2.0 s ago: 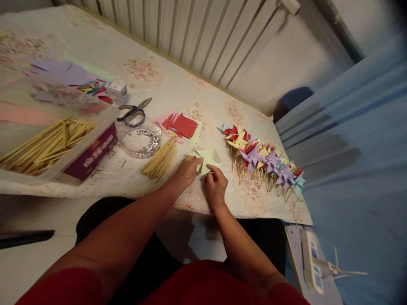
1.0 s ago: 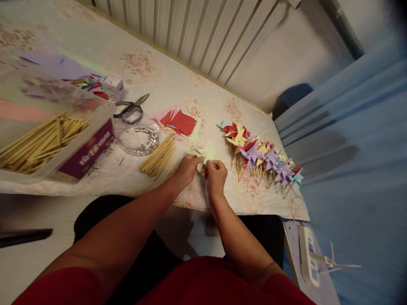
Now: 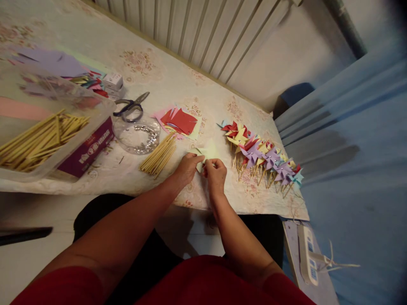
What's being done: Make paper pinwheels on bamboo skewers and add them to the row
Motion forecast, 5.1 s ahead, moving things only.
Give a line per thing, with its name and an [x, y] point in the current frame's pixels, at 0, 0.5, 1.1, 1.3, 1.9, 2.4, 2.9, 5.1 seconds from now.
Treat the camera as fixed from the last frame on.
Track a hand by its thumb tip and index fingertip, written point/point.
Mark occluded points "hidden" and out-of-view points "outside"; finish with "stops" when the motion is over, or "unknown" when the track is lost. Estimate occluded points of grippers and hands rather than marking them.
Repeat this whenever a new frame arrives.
light green paper pinwheel: [205, 158] [209, 156] [213, 162] [213, 164] [211, 165] [211, 164] [211, 165] hidden
left hand: [205, 158]/[201, 159] [207, 158]/[206, 159] [212, 165]/[211, 165] [211, 167]/[210, 166] [213, 168]/[210, 167] stops
right hand: [207, 161]/[207, 165] [229, 165]/[230, 163] [224, 168]/[223, 164] [222, 167]/[222, 166] [216, 165]/[216, 167] [214, 165]/[216, 167] [215, 166]/[215, 168] [141, 143]/[139, 145]

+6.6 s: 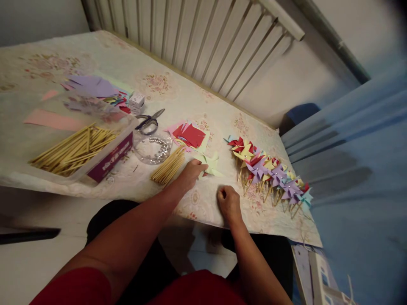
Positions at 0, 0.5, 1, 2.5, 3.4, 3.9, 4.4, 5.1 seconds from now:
right hand: [222, 192]/[219, 194] [220, 192]/[217, 195] [215, 190]/[214, 194] [220, 173]/[219, 176] [214, 169]/[213, 172] stops

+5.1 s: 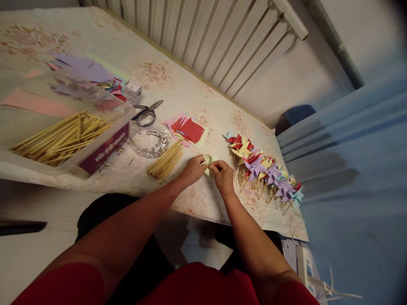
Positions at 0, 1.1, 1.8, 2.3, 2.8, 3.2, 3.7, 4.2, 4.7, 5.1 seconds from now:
light green paper pinwheel: [207, 163] [210, 164] [210, 165] [211, 166] [217, 168] [229, 185] [235, 200] stops
small bead-headed pin: hidden hidden hidden hidden hidden [228, 184] [234, 199] stops
left hand: [206, 164]/[207, 166] [207, 165]/[208, 165] [209, 166]/[210, 163] [209, 168]/[209, 167] [214, 168]/[212, 169] [199, 173]/[199, 175] [192, 180]/[195, 182] [181, 183]/[185, 174] [182, 181]/[181, 173] [181, 178]/[181, 173]
right hand: [213, 165]/[210, 168] [210, 165]/[211, 166] [209, 165]/[210, 164] [211, 167]/[212, 165] [215, 168]/[217, 165] [229, 187]/[229, 184] [236, 202]/[235, 198] stops

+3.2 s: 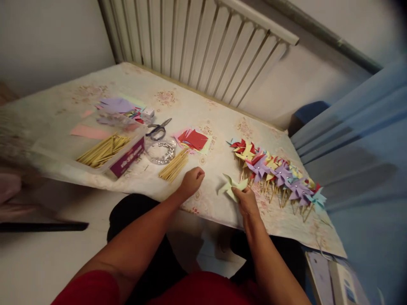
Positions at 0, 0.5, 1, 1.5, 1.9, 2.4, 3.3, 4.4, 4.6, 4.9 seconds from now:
light green paper pinwheel: [231, 186] [240, 201] [241, 201] [242, 201] [241, 199] [241, 199] hidden [241, 198] stops
bamboo skewer: hidden hidden hidden hidden hidden hidden hidden [227, 231] [231, 241] [236, 250]
small bead-headed pin: [231, 185] [239, 200] [241, 200] [241, 200] [241, 199] [241, 198] hidden hidden hidden hidden
left hand: [202, 176]/[203, 177] [197, 182]/[200, 184] [187, 185]/[190, 177] [187, 183]/[187, 177] [186, 180]/[187, 177] [186, 178]/[186, 175] [192, 183]/[193, 181] [240, 208]/[232, 202] [245, 210]/[236, 208] [249, 212]/[241, 213]
right hand: [231, 187]/[233, 185] [241, 202]/[240, 199] stops

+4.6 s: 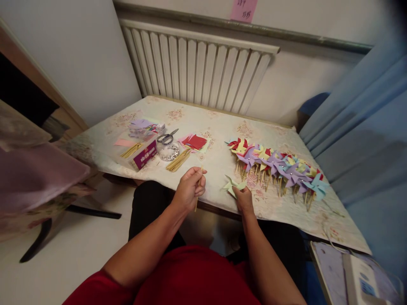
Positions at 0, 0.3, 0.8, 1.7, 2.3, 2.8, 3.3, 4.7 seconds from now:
bamboo skewer: [198, 191] [198, 194] [197, 195] [196, 197] [197, 197] [197, 198] [197, 197] [200, 174]
left hand: [206, 171]/[204, 173] [205, 170]/[205, 175] [205, 172]/[204, 176] [206, 175]/[205, 178] [206, 174]/[207, 177] [206, 173]/[209, 175] [205, 173]/[209, 176] [196, 170]/[195, 168]

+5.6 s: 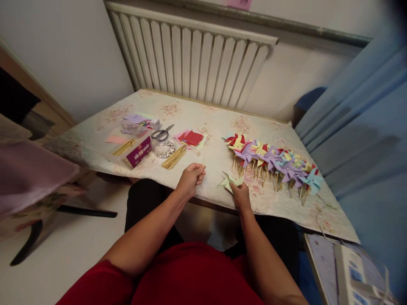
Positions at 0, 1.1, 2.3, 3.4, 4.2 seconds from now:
bamboo skewer: [196, 178] [195, 188] stops
left hand: [206, 169]/[204, 168] [203, 168]/[202, 169] [203, 173]/[204, 171] [204, 173]/[202, 173] [199, 173]/[196, 177]

